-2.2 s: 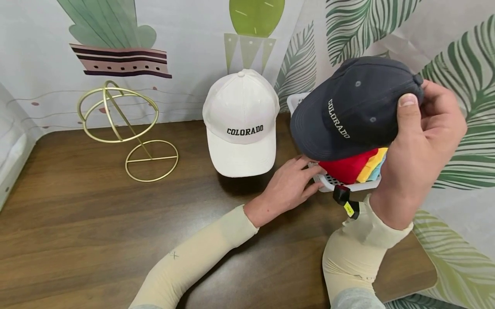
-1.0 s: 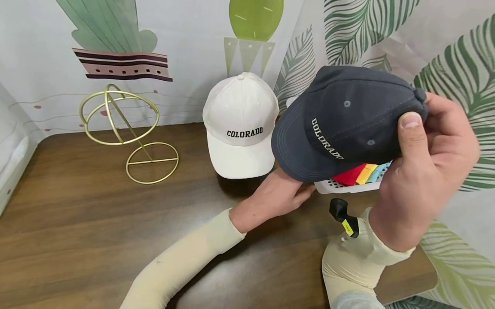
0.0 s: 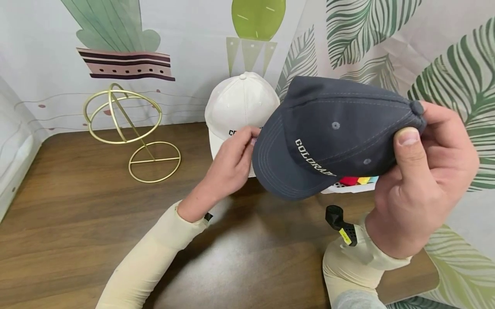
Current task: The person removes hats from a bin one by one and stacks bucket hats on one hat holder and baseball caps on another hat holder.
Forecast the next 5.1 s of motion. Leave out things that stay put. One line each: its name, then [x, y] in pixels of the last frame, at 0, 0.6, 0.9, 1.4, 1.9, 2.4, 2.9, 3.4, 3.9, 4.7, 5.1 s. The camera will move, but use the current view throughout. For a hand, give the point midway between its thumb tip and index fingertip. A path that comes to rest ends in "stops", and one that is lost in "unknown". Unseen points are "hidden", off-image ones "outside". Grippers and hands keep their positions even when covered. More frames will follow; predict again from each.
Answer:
dark gray Colorado baseball cap: [331, 136] [308, 140] [297, 136] [296, 135] [292, 135] [278, 145] [270, 142] [263, 136] [245, 104] [227, 99] [236, 103]
left hand: [257, 140] [241, 135] [236, 137] [249, 189] [248, 171] [231, 166] [219, 159] [206, 151] [193, 135] [203, 133] [211, 142]
right hand: [394, 118] [365, 117] [351, 115] [348, 112] [344, 112] [325, 114] [324, 112] [335, 119] [311, 127] [255, 138] [243, 147]

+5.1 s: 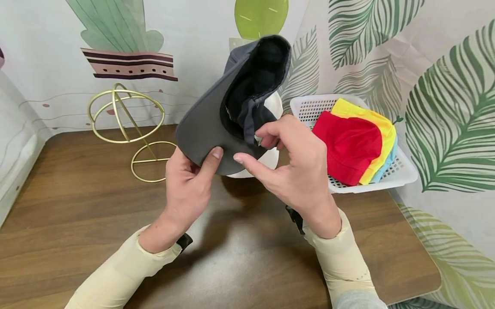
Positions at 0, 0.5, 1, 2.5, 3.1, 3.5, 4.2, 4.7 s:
dark gray Colorado baseball cap: [238, 103] [245, 102] [252, 93] [256, 91] [254, 84] [257, 86] [264, 106] [266, 110]
left hand: [213, 142] [217, 146] [212, 144] [180, 127] [178, 123] [185, 128] [207, 146] [212, 155]
right hand: [246, 146] [258, 134] [273, 129] [339, 97] [335, 106] [323, 107] [310, 118] [299, 103]

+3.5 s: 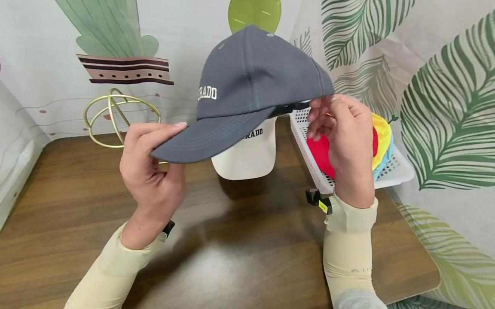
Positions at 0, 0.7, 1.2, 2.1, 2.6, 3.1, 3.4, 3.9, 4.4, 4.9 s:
dark gray Colorado baseball cap: [249, 88] [256, 107] [258, 111] [261, 122] [260, 125] [256, 128] [251, 140] [241, 151] [233, 156] [235, 147]
left hand: [178, 130] [200, 148] [205, 157] [221, 174] [235, 181] [179, 139] [183, 134] [181, 132] [174, 125] [175, 119]
right hand: [316, 107] [302, 118] [291, 104] [298, 96] [298, 100] [300, 95] [297, 100] [285, 105] [280, 105] [276, 104]

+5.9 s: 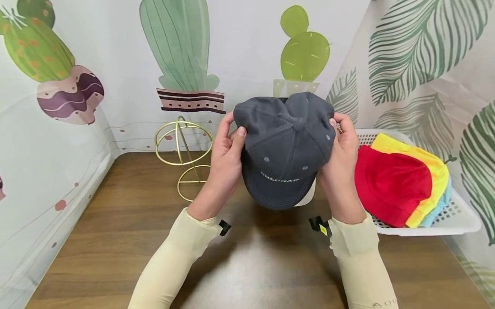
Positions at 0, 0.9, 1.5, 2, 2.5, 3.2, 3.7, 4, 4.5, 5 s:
left hand: [240, 120] [250, 120] [251, 129] [251, 135] [250, 136] [248, 139] [246, 141] [248, 142] [254, 147] [273, 162]
right hand: [319, 118] [314, 120] [313, 130] [312, 136] [313, 136] [315, 136] [315, 136] [318, 135] [325, 131] [332, 127]

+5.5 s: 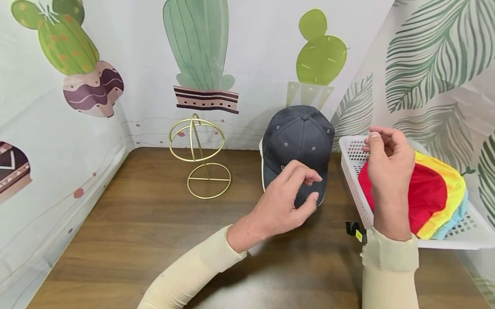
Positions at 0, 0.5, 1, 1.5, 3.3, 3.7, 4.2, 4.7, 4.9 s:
red bucket hat: [414, 194] [414, 194] [414, 194] [414, 194] [414, 194] [399, 191] [394, 190] stops
left hand: [311, 186] [331, 209] [346, 220] [354, 225] [369, 231] stops
right hand: [366, 130] [395, 131] [424, 132] [429, 133] unknown

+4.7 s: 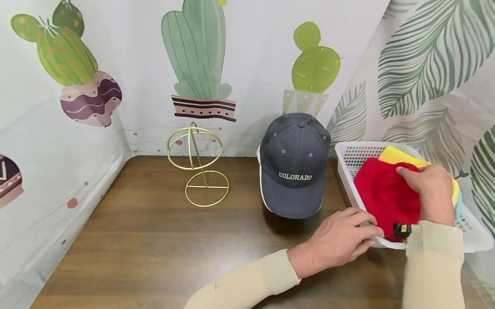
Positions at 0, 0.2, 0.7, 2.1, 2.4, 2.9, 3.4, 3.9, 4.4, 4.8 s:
red bucket hat: [389, 196] [389, 196] [390, 196] [393, 177] [397, 170] [408, 159] [417, 152] [416, 149] [415, 144] [410, 145]
left hand: [369, 236] [370, 237] [369, 237] [369, 237] [371, 239] [370, 238] [369, 237] [369, 237] [355, 236] [338, 236]
right hand: [406, 175] [403, 179] [406, 176] [417, 157] [421, 157] [437, 151] [451, 148] [453, 149] [457, 151] [457, 152]

